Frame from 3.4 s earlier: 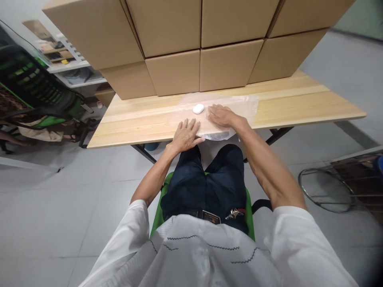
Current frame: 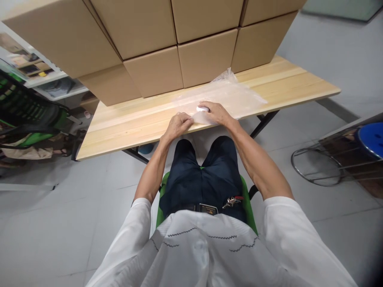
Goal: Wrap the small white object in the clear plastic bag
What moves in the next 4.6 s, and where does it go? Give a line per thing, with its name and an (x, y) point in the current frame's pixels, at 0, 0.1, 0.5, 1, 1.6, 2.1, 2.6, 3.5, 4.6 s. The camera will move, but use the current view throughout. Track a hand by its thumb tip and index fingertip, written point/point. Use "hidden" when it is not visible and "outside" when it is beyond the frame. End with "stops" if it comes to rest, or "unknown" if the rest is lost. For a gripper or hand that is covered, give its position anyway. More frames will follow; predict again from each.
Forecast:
small white rounded object: (202, 108) (203, 111) (201, 116) (201, 117) (200, 117) (201, 119) (207, 118) (202, 119) (205, 115)
left hand: (192, 121)/(188, 128) (192, 117)/(190, 123) (194, 113)/(194, 115) (195, 113)/(194, 115) (195, 114)/(196, 114) (194, 114)/(198, 111) (199, 121)/(203, 117) (200, 123)/(205, 116) (201, 115)/(201, 115)
right hand: (203, 113)/(195, 108) (203, 114)/(196, 109) (196, 109)/(195, 112) unknown

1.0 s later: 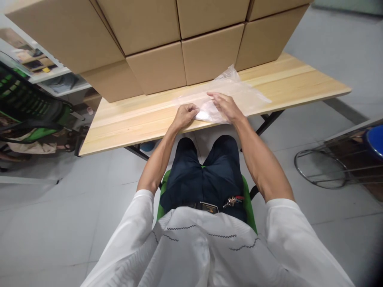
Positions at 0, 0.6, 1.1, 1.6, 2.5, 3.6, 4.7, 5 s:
small white rounded object: (203, 116) (202, 116) (203, 117) (209, 116) (204, 118) (207, 113) (207, 113) (211, 113)
left hand: (197, 111)/(196, 113) (197, 112)/(198, 113) (196, 112)/(199, 109) (201, 119)/(205, 115) (202, 121)/(207, 114) (203, 113)/(203, 113) (198, 107)/(198, 106) (210, 116)/(209, 111)

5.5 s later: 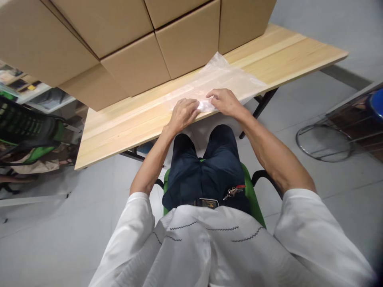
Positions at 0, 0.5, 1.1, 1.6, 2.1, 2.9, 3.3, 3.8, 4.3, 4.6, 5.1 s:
small white rounded object: (202, 105) (199, 108) (198, 107) (198, 103) (200, 103) (196, 106) (195, 108) (193, 106) (195, 106) (194, 106) (199, 108)
left hand: (201, 111)/(200, 106) (201, 111)/(201, 107) (197, 111)/(201, 109) (200, 106)/(199, 107) (195, 103)/(192, 110) (194, 103)/(189, 111) (193, 104)/(193, 110) (180, 113)/(183, 113) (162, 115)/(165, 116) (174, 110)/(171, 100) (194, 115)/(196, 106)
right hand: (209, 100)/(203, 98) (200, 111)/(192, 102) (201, 111)/(194, 104) (202, 104)/(200, 102) (207, 99)/(207, 102) (202, 104)/(197, 99) (194, 112)/(191, 105) (198, 110)/(193, 108) (200, 109)/(194, 107) (200, 109)/(193, 107) (201, 112)/(196, 108)

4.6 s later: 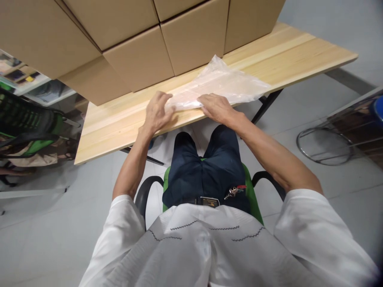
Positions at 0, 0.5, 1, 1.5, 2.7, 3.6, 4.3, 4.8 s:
small white rounded object: (197, 104) (202, 106) (205, 104) (205, 100) (204, 101) (196, 104) (200, 105) (203, 103)
left hand: (177, 107)/(174, 97) (197, 113)/(199, 104) (200, 110)/(202, 107) (201, 101)/(193, 107) (197, 101)/(199, 102) (192, 109)/(192, 100) (176, 116)/(177, 111) (189, 107)/(188, 99)
right hand: (203, 107)/(196, 105) (204, 110)/(199, 106) (208, 110)/(204, 105) (209, 98)/(209, 99) (243, 81)/(245, 83) (197, 109)/(189, 103) (202, 109)/(193, 103) (206, 110)/(196, 95)

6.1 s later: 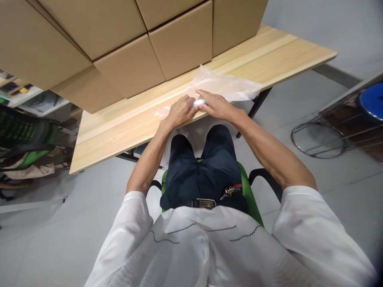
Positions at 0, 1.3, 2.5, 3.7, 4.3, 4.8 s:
left hand: (196, 108)/(195, 107) (188, 101)/(186, 104) unknown
right hand: (195, 107)/(192, 92) (214, 85)/(219, 89) (196, 106)/(188, 103) (193, 106)/(188, 103) (196, 106)/(188, 101) (188, 112)/(184, 93)

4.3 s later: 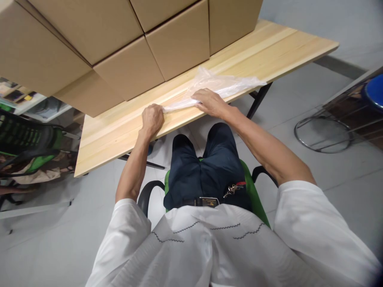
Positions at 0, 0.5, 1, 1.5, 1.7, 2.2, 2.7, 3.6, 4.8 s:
clear plastic bag: (212, 87) (208, 89) (208, 90) (208, 89) (209, 89) (210, 89) (210, 89) (203, 89) (207, 92)
small white rounded object: (194, 102) (193, 103) (196, 103) (197, 103) (198, 103) (200, 102) (202, 102) (200, 96) (200, 98)
left hand: (160, 110)/(164, 112) (193, 110)/(194, 99) (186, 111)/(191, 104) (187, 110)/(191, 107) (187, 110)/(191, 108) (197, 109)/(194, 98) (195, 109)/(197, 106) (193, 94)/(191, 102) (194, 95)/(192, 104)
right hand: (195, 105)/(187, 101) (188, 112)/(183, 93) (195, 109)/(191, 96) (194, 108)/(192, 99) (197, 108)/(192, 99) (200, 108)/(194, 100) (201, 108)/(197, 100) (197, 89)/(204, 95) (211, 82)/(214, 84)

